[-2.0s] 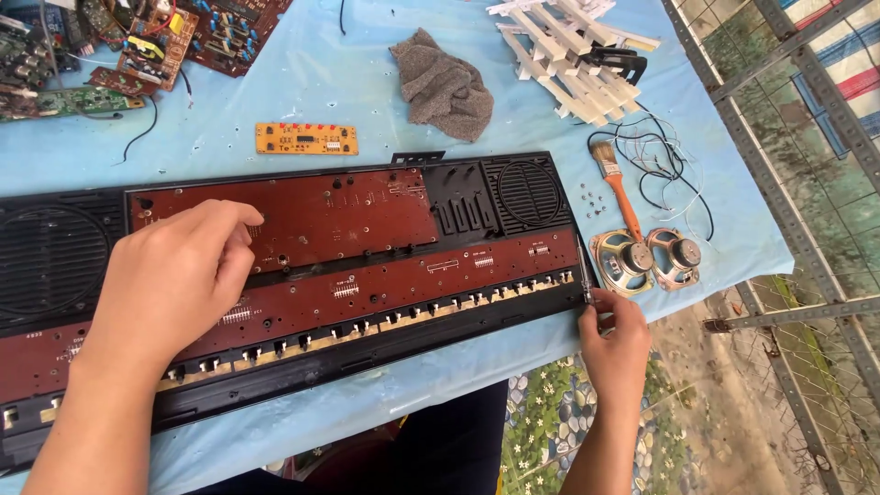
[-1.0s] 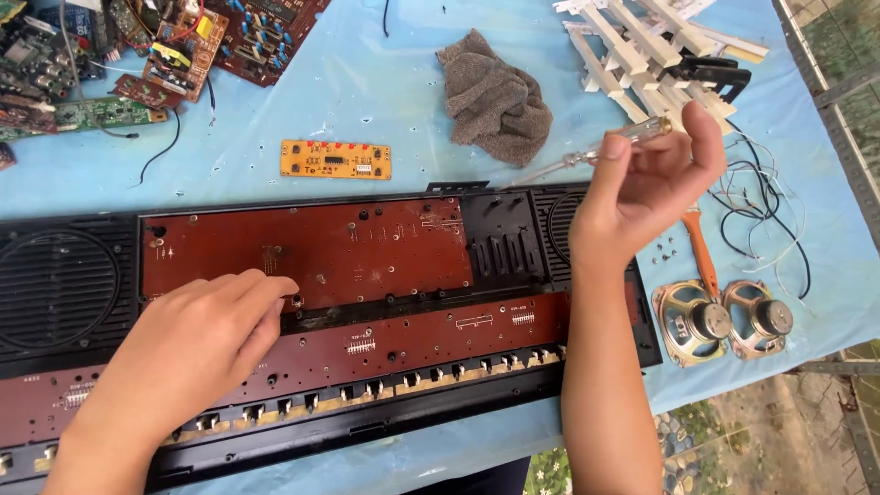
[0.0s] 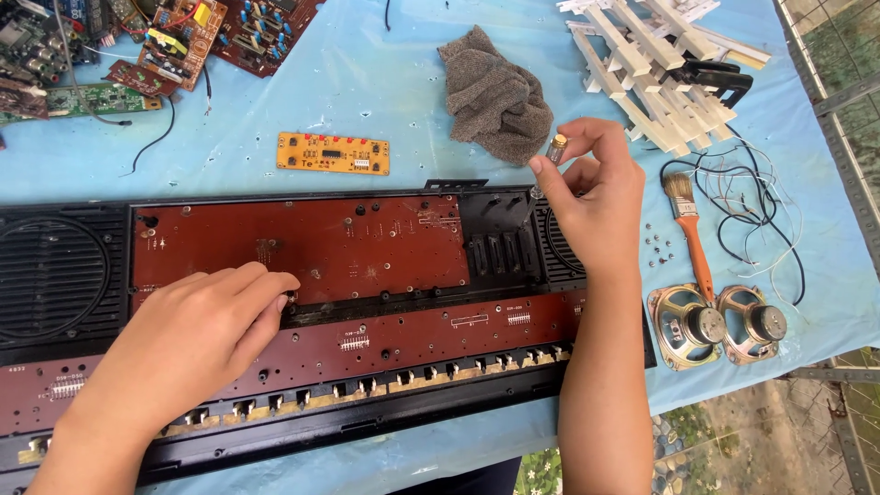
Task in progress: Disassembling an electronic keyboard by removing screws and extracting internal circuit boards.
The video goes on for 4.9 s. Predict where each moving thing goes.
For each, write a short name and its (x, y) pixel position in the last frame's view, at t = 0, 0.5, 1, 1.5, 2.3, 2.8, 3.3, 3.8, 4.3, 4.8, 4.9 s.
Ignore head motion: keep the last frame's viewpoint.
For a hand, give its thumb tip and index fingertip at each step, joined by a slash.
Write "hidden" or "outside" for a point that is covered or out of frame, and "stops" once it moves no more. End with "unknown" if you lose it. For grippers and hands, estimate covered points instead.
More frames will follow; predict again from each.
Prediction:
clear-handled screwdriver with gold cap: (550, 164) (537, 189) (550, 189) (571, 176) (539, 168) (537, 168) (540, 184) (536, 188) (541, 183) (531, 181) (532, 183)
left hand: (275, 309)/(284, 290) (274, 308)/(286, 291) (274, 308)/(287, 289) (277, 307)/(287, 292) (285, 305)/(284, 294) (286, 305)/(286, 293) (286, 305)/(286, 293) (285, 304)/(286, 289) (266, 287)/(272, 267) (274, 291)/(276, 283) (276, 294)/(277, 284)
right hand: (538, 161)/(564, 136) (535, 163)/(540, 160) (549, 154)/(566, 170) (613, 138)/(609, 151) (568, 152)/(565, 98) (547, 155)/(553, 123) (517, 180)/(560, 182) (512, 183)/(558, 185) (519, 174)/(562, 181) (533, 162)/(539, 158) (552, 167)/(551, 158)

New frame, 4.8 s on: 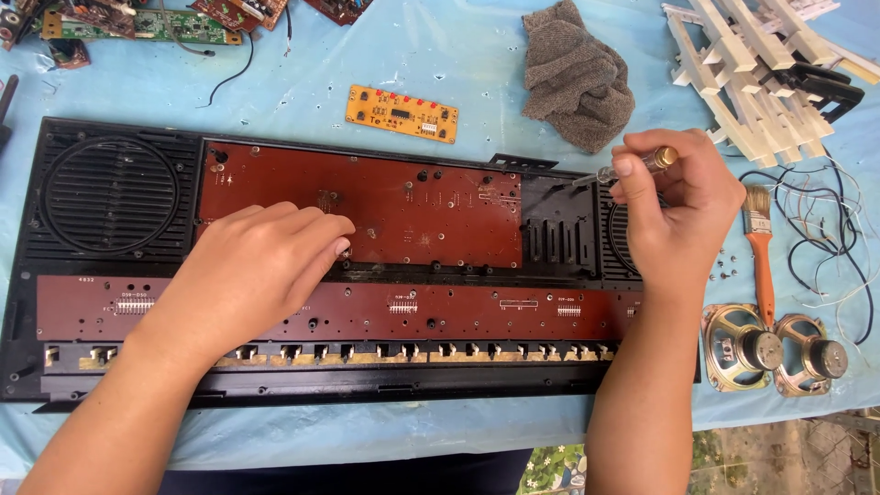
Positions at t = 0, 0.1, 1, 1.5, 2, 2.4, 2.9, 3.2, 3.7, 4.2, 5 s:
clear-handled screwdriver with gold cap: (619, 170) (626, 173) (454, 322) (451, 308) (433, 318) (414, 349) (454, 292) (467, 298) (470, 295) (441, 292) (434, 309)
left hand: (336, 246)/(338, 239) (338, 250)/(339, 239) (344, 251)/(340, 247) (339, 250)/(335, 251) (341, 250)/(334, 253) (343, 248)/(330, 254) (340, 246)/(327, 252) (339, 245)/(327, 252) (329, 246)/(334, 249) (332, 252)/(334, 248) (319, 371)/(339, 286)
right hand: (626, 151)/(633, 147) (653, 158)/(652, 148) (442, 349)/(454, 315) (460, 313)/(455, 283) (473, 330)/(423, 288) (435, 374)/(425, 365) (483, 268)/(468, 261) (493, 250)/(500, 279) (469, 293)/(494, 279) (442, 292)/(440, 250) (436, 314)/(443, 274)

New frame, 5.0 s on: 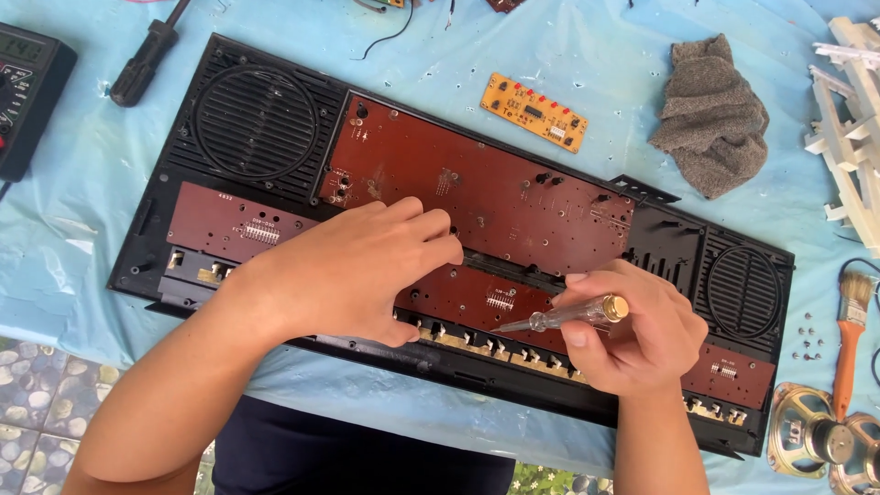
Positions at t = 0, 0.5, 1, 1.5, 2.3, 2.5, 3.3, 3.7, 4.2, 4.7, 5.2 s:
clear-handled screwdriver with gold cap: (564, 316) (566, 317) (563, 320) (563, 320) (557, 321) (555, 321) (555, 319) (554, 323) (560, 323) (576, 270) (604, 242)
left hand: (410, 343)/(447, 266) (409, 334)/(445, 269) (408, 335)/(440, 269) (420, 320)/(448, 264) (419, 333)/(449, 263) (420, 332)/(448, 263) (417, 328)/(445, 262) (421, 333)/(449, 263) (424, 328)/(448, 264) (436, 313)/(444, 270) (447, 298)/(446, 272)
right hand: (572, 322)/(576, 284) (576, 323)/(578, 281) (572, 329)/(576, 280) (569, 329)/(575, 283) (565, 327)/(571, 281) (566, 328)/(572, 281) (562, 332)/(568, 282) (563, 334)/(569, 285) (570, 326)/(578, 286) (570, 274)/(583, 257) (613, 245)/(637, 219)

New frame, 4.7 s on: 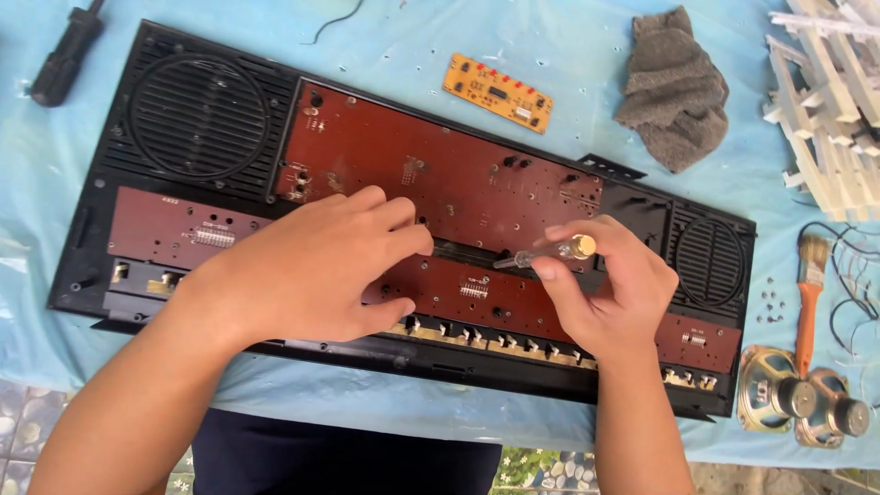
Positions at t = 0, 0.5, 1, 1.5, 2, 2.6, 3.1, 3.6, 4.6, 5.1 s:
clear-handled screwdriver with gold cap: (545, 254) (571, 225) (606, 246) (585, 253) (575, 255) (584, 275) (562, 270) (536, 314) (535, 320) (534, 305)
left hand: (408, 308)/(413, 263) (417, 291)/(416, 265) (418, 287)/(409, 269) (421, 284)/(405, 270) (422, 285)/(411, 266) (426, 306)/(415, 261) (426, 303)/(412, 260) (491, 300)/(507, 238) (524, 322)/(511, 321) (519, 312)/(513, 306)
right hand: (539, 259)/(552, 241) (580, 228)/(602, 200) (615, 238)/(639, 229) (588, 246)/(614, 238) (553, 260)/(592, 246) (583, 277)/(599, 260) (554, 274)/(575, 252) (520, 333)/(530, 297) (516, 318)/(507, 295) (519, 315)/(512, 288)

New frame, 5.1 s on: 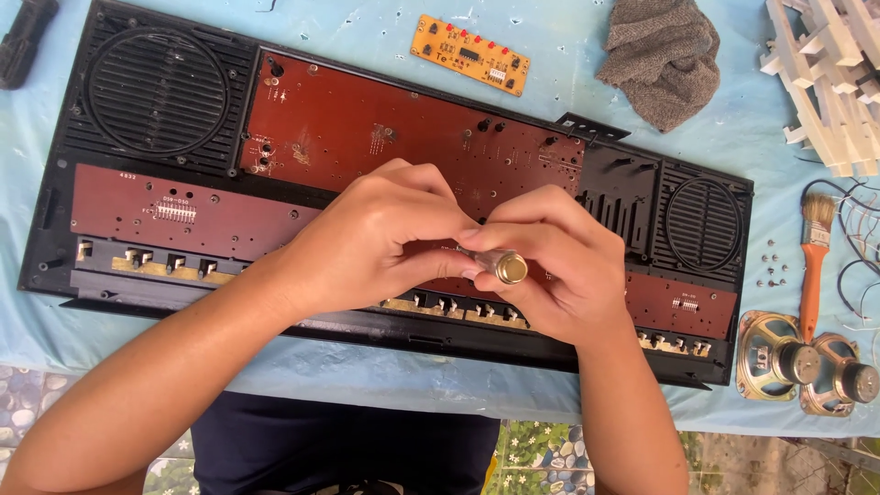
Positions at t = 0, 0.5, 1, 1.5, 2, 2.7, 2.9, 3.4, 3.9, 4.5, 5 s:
clear-handled screwdriver with gold cap: (492, 260) (510, 256) (513, 279) (499, 277) (487, 287) (487, 282) (494, 293) (492, 274) (487, 270) stops
left hand: (481, 270)/(476, 264) (478, 258)/(493, 245) (478, 267)/(504, 254) (470, 262)/(483, 254) (461, 277)/(472, 233) (468, 279)/(462, 252) (471, 282)/(460, 256) (481, 275)/(464, 259) (476, 278)/(474, 248) stops
right hand: (476, 270)/(470, 243) (498, 271)/(504, 215) (474, 298)/(504, 253) (473, 297)/(498, 256) (493, 297)/(487, 260) (478, 291)/(479, 259) (479, 303)/(493, 267) (482, 276)/(477, 242) (481, 288)/(485, 252) (481, 277)/(485, 249) (475, 292)/(493, 257)

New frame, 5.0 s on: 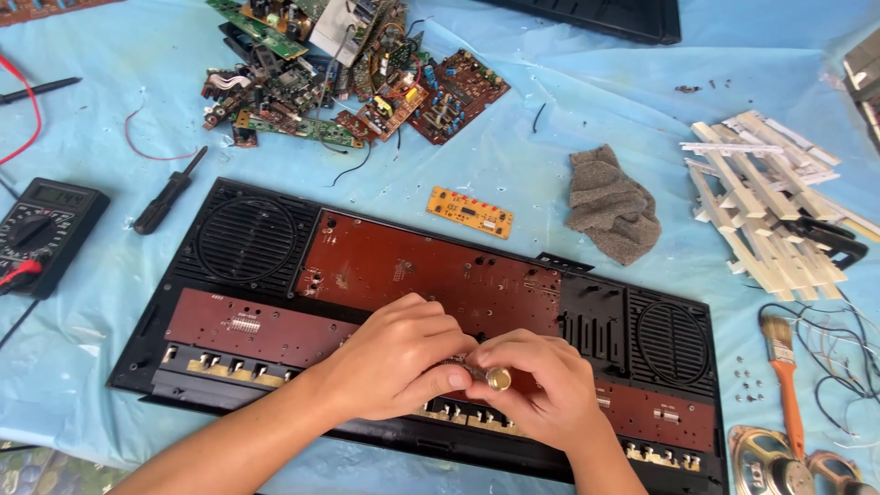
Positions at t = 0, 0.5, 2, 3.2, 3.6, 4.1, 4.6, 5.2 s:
clear-handled screwdriver with gold cap: (480, 371) (483, 379) (497, 367) (493, 356) (494, 359) (497, 370) (497, 365) (490, 357)
left hand: (468, 379)/(469, 362) (469, 379)/(469, 364) (456, 327)/(459, 319) (460, 331)/(457, 328) (460, 331)/(457, 328) (460, 333)/(453, 334) (457, 334)/(448, 339) (458, 334)/(446, 340)
right hand: (470, 391)/(483, 362) (463, 399)/(476, 371) (480, 382)/(495, 357) (487, 368)/(479, 340) (488, 371)/(481, 345) (476, 386)/(494, 361) (477, 381)/(487, 355) (485, 371)/(483, 339)

